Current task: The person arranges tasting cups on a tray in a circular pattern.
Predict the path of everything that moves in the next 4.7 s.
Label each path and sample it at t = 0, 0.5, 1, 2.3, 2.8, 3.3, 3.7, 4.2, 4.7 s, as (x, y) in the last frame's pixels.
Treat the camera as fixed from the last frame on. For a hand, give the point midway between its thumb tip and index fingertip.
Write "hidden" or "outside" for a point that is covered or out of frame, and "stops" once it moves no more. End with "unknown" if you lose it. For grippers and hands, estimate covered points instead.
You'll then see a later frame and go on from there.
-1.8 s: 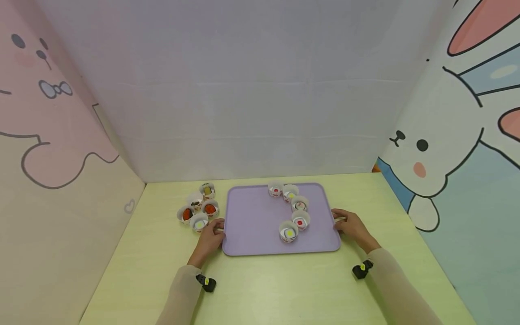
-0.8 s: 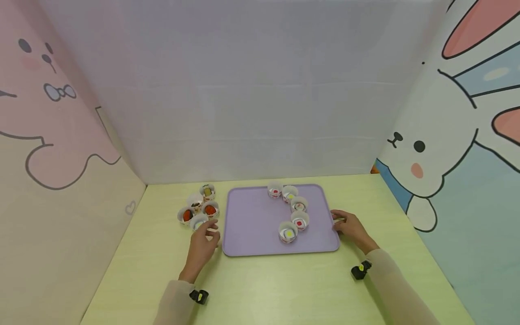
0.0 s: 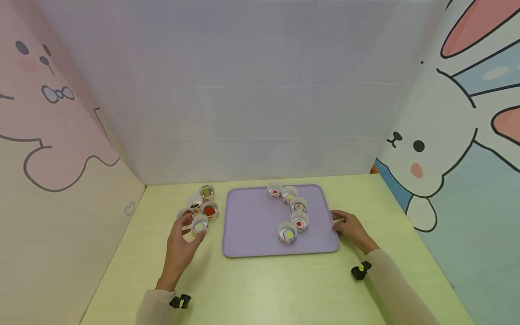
left hand: (196, 223) (188, 231) (192, 231) (199, 226) (202, 226) (202, 227) (199, 228) (198, 227) (205, 222)

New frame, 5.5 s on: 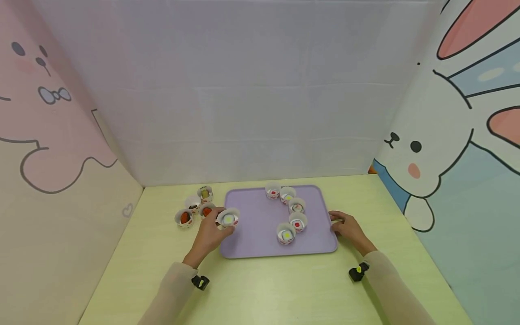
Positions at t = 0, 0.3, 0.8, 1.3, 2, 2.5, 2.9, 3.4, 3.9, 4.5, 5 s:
small paper cup with pale green cube: (227, 218) (238, 221) (249, 224) (257, 228) (262, 228) (265, 230) stops
left hand: (229, 219) (239, 222) (249, 225) (257, 230) (262, 229) (266, 231) (265, 230) (264, 230) (264, 228) (257, 225) (242, 219)

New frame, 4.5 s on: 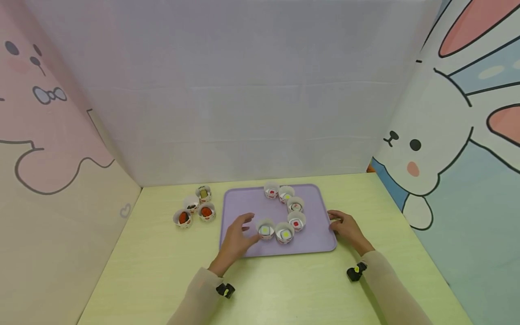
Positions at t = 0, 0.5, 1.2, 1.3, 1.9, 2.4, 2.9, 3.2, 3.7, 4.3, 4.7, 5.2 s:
left hand: (255, 225) (241, 219) (217, 211) (214, 210) (194, 206) (181, 208) (178, 214) (179, 216) stops

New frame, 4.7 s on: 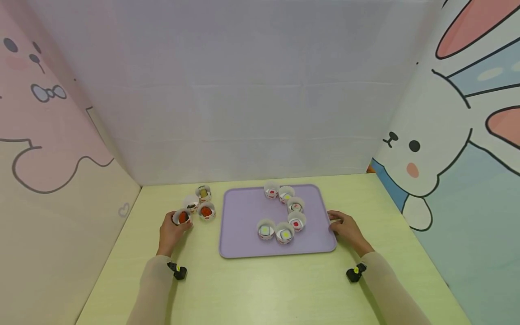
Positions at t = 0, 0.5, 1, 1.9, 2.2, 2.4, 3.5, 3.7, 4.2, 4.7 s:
small paper cup with red food: (181, 218) (181, 217) (182, 218) (177, 219) (176, 216) (176, 214) (200, 198) (210, 197) (227, 200) (239, 204)
left hand: (182, 218) (181, 218) (181, 220) (178, 219) (177, 216) (177, 215) (202, 199) (212, 198) (229, 200) (240, 205)

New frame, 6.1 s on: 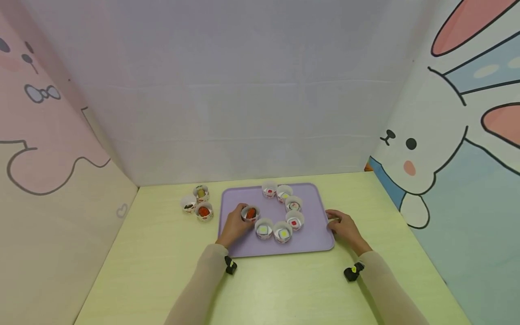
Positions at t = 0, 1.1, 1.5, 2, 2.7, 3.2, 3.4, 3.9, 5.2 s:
left hand: (251, 215) (252, 221) (251, 222) (250, 223) (241, 216) (223, 204) (214, 202) (195, 200) (195, 212)

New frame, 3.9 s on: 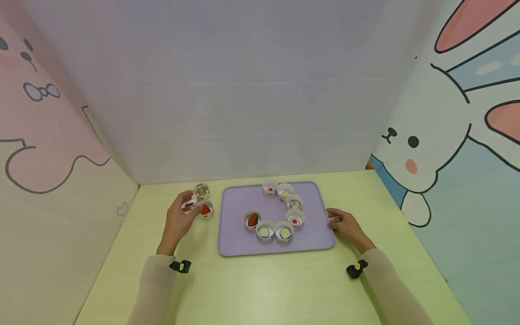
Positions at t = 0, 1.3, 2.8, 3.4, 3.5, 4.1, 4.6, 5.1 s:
small paper cup with red food: (206, 209) (206, 209) (206, 212) (206, 208) (207, 206) (216, 202) (229, 199) (242, 199)
left hand: (196, 199) (196, 211) (207, 211) (207, 207) (208, 205) (218, 201) (230, 198) (244, 197)

